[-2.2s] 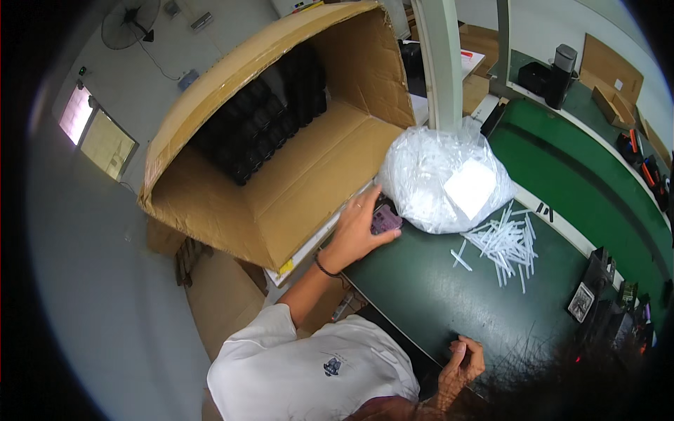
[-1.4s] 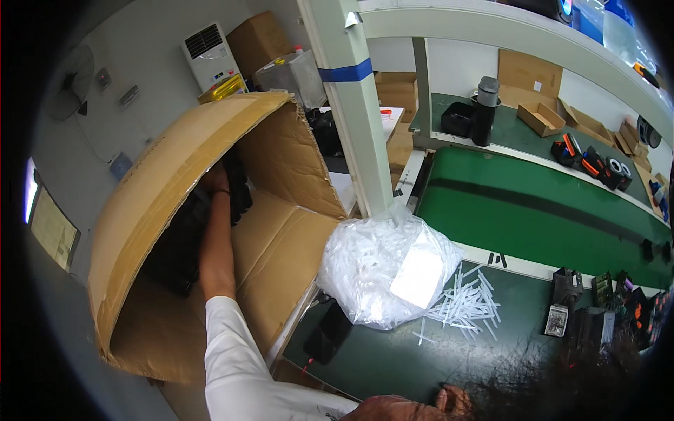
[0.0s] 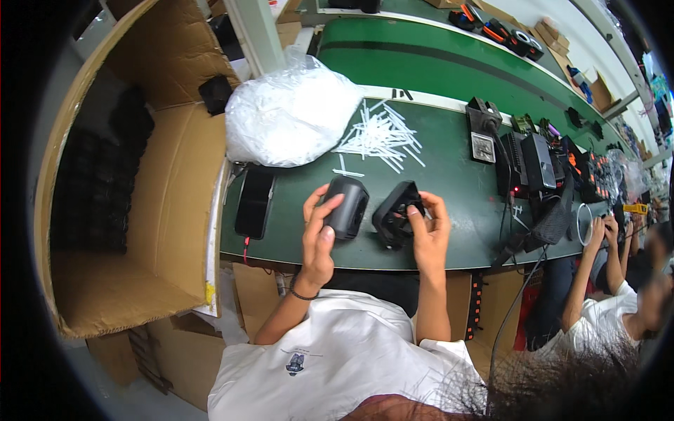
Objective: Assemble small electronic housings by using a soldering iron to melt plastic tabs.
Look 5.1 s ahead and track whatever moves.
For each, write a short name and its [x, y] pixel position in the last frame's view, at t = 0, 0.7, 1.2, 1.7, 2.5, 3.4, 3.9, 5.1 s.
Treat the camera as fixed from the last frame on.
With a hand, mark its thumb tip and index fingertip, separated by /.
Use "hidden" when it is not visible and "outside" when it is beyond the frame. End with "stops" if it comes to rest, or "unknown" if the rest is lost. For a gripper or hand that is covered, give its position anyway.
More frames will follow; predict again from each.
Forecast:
black plastic housing: [400, 214] [418, 222] [431, 219] [431, 219] [431, 219] [431, 219] [432, 224] [436, 227]
black plastic housing: [392, 214] [380, 221] stops
black plastic housing: [345, 206] [322, 221] [336, 213] stops
black plastic housing: [216, 95] [216, 95] [216, 95] [242, 191] [292, 211] [297, 209] stops
translucent white plastic strip: [349, 173] [349, 173] [349, 173] [349, 173] [345, 173] [453, 241] [427, 234] hidden
left hand: [341, 229]/[337, 198] [323, 242]/[299, 213] [216, 100]/[184, 91] [256, 215]/[233, 155] [347, 254]/[349, 197] [408, 247]/[431, 197] [403, 249]/[430, 199] [403, 250]/[430, 204]
right hand: [408, 208]/[413, 193] [387, 261]/[403, 213] [410, 251]/[450, 201] [407, 248]/[444, 195] [355, 178]/[359, 168] [455, 250]/[453, 236] [434, 258]/[423, 242] [436, 265]/[421, 253]

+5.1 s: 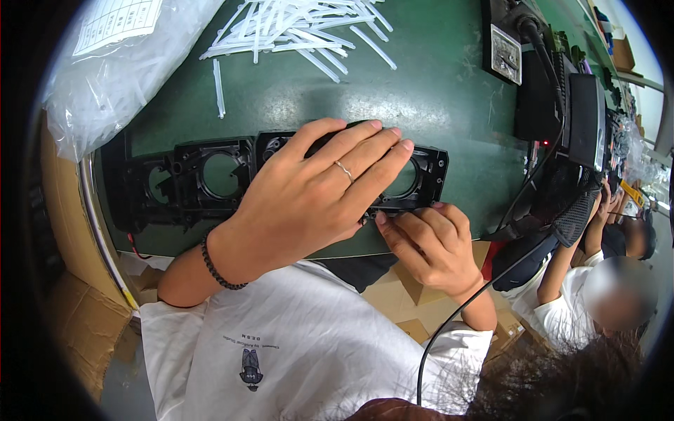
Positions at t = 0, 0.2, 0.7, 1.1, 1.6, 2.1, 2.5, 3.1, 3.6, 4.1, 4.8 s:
black plastic housing: [409, 177] [402, 176] [429, 171] [401, 141] [410, 137] [409, 117] [413, 119] [413, 119] [412, 117] [411, 119] [418, 75]
soldering iron: [538, 47] [538, 47] [538, 47] [538, 47] [547, 132] [468, 220] [461, 215] [460, 214] [451, 223] [447, 226] [499, 206]
translucent white plastic strip: hidden hidden hidden hidden hidden [408, 156] [409, 156] [409, 157] [412, 154] [410, 157] [422, 120]
left hand: [350, 213]/[403, 146] [346, 211]/[392, 143] [384, 204]/[425, 133] [361, 182]/[388, 102] [370, 182]/[410, 97] [356, 172]/[411, 86] [353, 175]/[412, 93] [356, 173]/[415, 94] [354, 175]/[415, 94] [352, 178]/[415, 99] [379, 135]/[416, 25]
right hand: [403, 234]/[380, 220] [397, 240]/[386, 220] [453, 217]/[475, 182] [518, 115]/[511, 95] [554, 168]/[552, 140] [471, 225]/[481, 229] [461, 223]/[477, 229] [461, 224]/[479, 231] [447, 243]/[467, 241] [443, 243]/[463, 242] [494, 237]/[502, 231]

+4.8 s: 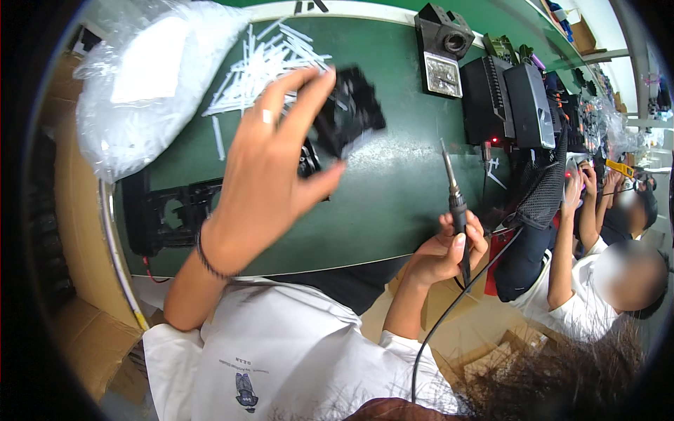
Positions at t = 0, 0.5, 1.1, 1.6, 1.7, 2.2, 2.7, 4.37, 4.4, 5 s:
black plastic housing: [348, 108] outside stops
black plastic housing: [309, 163] [309, 163] [307, 162] [313, 163] [329, 162] [328, 168] [331, 169] [315, 148] [314, 146] [313, 138]
soldering iron: [457, 205] [441, 187] [404, 156] [410, 163] [433, 170] [431, 170] [433, 171] [438, 196] [431, 195] [391, 215]
translucent white plastic strip: hidden hidden [317, 150] hidden hidden hidden hidden [319, 182] [320, 181] [316, 168]
left hand: [330, 160]/[333, 72] [275, 114]/[284, 101] [284, 162]/[296, 147] [286, 206]/[311, 191] [300, 206]/[330, 189] [302, 214]/[327, 200] [306, 212]/[333, 201] [285, 194]/[299, 122] [284, 191]/[298, 117] [287, 187]/[304, 110]
right hand: [461, 236]/[470, 230] [388, 208]/[382, 196] [332, 206]/[340, 186] [334, 212]/[342, 194] [349, 212]/[359, 194] [347, 214]/[357, 195] [349, 214]/[358, 197] [437, 272]/[431, 219] [448, 276]/[438, 218] [397, 228]/[414, 228]

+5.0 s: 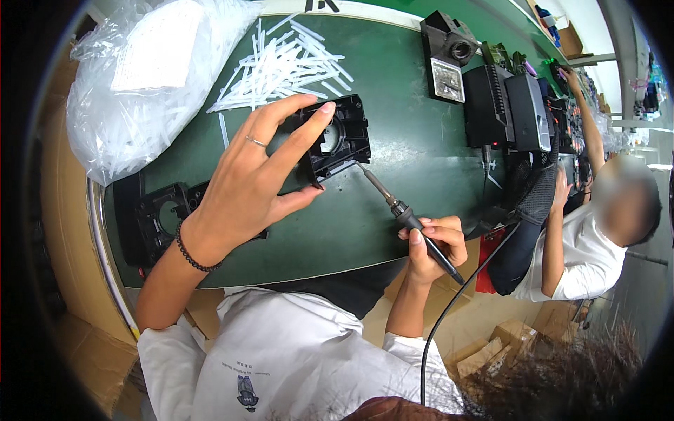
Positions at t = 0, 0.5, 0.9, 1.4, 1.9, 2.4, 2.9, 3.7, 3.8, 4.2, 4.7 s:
black plastic housing: [335, 139] [326, 138] [326, 139] [326, 140] [326, 140] [325, 141] [325, 141] [378, 7] outside stops
black plastic housing: [164, 216] [164, 216] [164, 216] [164, 216] [164, 216] [164, 216] [164, 216] [162, 215] [162, 215] [161, 215] [277, 190]
soldering iron: [405, 216] [406, 214] [408, 215] [405, 214] [404, 214] [400, 221] [397, 222] [449, 200] [443, 193] [452, 186] [445, 185]
right hand: [410, 229]/[426, 229] [410, 228]/[426, 227] [413, 227]/[428, 227] [413, 228]/[429, 226] [411, 229]/[428, 228] [409, 242]/[427, 230] [402, 243]/[419, 232] [454, 224]/[460, 223] [449, 218]/[453, 215] [450, 216]/[460, 205] [445, 216]/[452, 202]

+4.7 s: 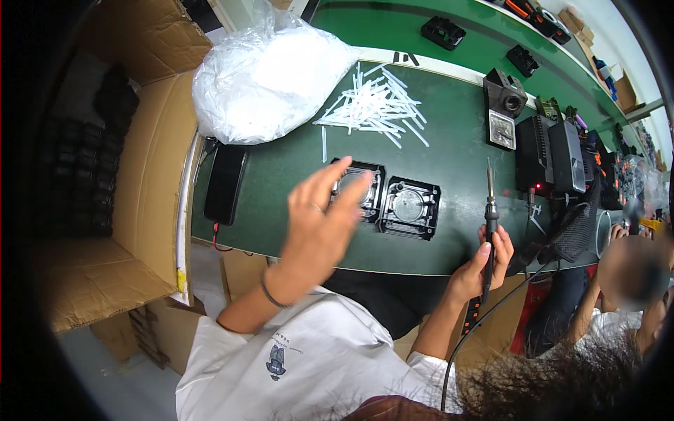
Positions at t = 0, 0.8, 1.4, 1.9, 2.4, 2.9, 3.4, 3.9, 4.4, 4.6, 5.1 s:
black plastic housing: [410, 207] [410, 207] [412, 202] [421, 202] [423, 200] [422, 199] [423, 198] [426, 189] [412, 158] stops
soldering iron: [491, 218] [484, 214] [468, 196] [469, 198] [469, 199] [469, 199] [471, 197] [487, 222] [460, 241] stops
translucent white plastic strip: [323, 144] [326, 166] [392, 224] hidden hidden hidden [415, 225] [421, 214] [415, 181] stops
left hand: [354, 216]/[367, 178] [315, 159]/[320, 153] [354, 232]/[384, 222] [389, 242]/[412, 232] [390, 242]/[413, 233] [382, 241]/[412, 232] [370, 243]/[391, 230] [381, 224]/[418, 170] [382, 204]/[409, 147] stops
right hand: [487, 245]/[495, 233] [473, 239]/[474, 228] [415, 242]/[428, 211] [415, 247]/[428, 214] [418, 245]/[427, 214] [418, 243]/[426, 214] [420, 241]/[428, 213] [478, 263]/[483, 248] [465, 253]/[478, 256] stops

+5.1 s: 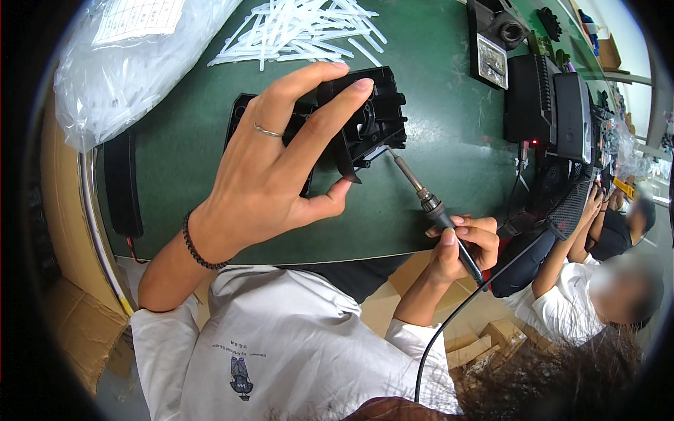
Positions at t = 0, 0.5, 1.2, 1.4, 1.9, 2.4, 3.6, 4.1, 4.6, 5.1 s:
black plastic housing: [365, 119] [367, 120] [370, 121] [370, 121] [370, 120] [369, 119] [374, 101] outside stops
black plastic housing: [242, 121] [242, 121] [242, 121] [242, 121] [242, 121] [242, 121] [242, 121] [242, 121] [242, 121] [287, 145]
soldering iron: [435, 209] [436, 210] [433, 210] [432, 210] [428, 217] [424, 219] [476, 201] [489, 182] [498, 199] [392, 113]
translucent white plastic strip: hidden hidden hidden hidden hidden hidden hidden hidden [333, 50] [294, 191]
left hand: [324, 174]/[366, 89] [323, 174]/[369, 91] [323, 177]/[371, 94] [323, 177]/[371, 97] [322, 177]/[372, 96] [317, 177]/[367, 95] [334, 158]/[372, 68] [381, 50]/[395, 28] [298, 74]/[323, 44] [260, 216]/[284, 195]
right hand: [442, 229]/[460, 229] [451, 231]/[464, 229] [444, 230]/[462, 229] [445, 230]/[462, 228] [437, 244]/[459, 233] [438, 243]/[453, 234] [484, 228]/[490, 228] [488, 210]/[494, 205] [479, 243]/[495, 220] [322, 198]/[310, 150]

